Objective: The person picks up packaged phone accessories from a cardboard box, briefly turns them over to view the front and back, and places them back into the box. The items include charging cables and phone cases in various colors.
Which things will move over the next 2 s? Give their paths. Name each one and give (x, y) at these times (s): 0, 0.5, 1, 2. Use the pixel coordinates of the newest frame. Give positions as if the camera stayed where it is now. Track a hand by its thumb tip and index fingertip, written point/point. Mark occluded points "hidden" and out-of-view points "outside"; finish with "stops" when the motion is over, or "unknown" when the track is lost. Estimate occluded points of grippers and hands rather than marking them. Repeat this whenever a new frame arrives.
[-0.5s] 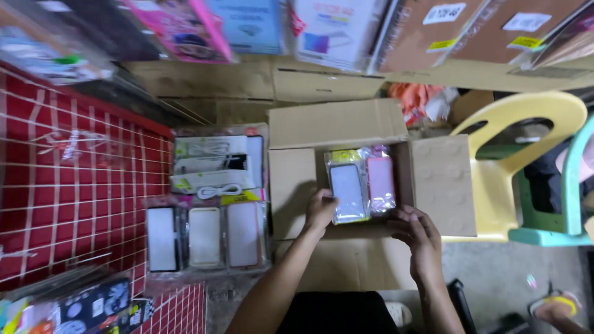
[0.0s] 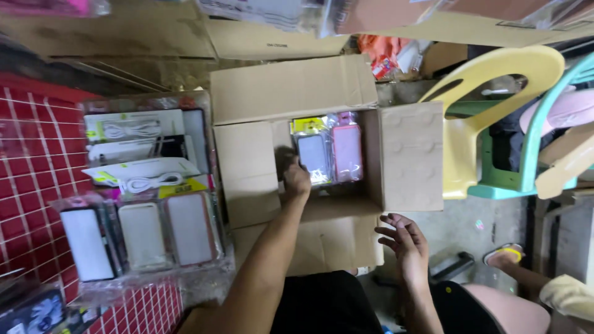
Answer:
packaged dark-rimmed phone cases with yellow header: (314, 156) (313, 160) (313, 171) (313, 171)
packaged salmon-rimmed phone cases with yellow header: (190, 227) (190, 227) (190, 227) (209, 230)
left hand: (303, 165)/(300, 158) (306, 174)/(298, 159) (244, 279)/(248, 267) (208, 285)/(182, 280)
right hand: (402, 224)/(392, 217) (388, 217)/(382, 211) (269, 234)/(264, 227) (224, 261)/(224, 261)

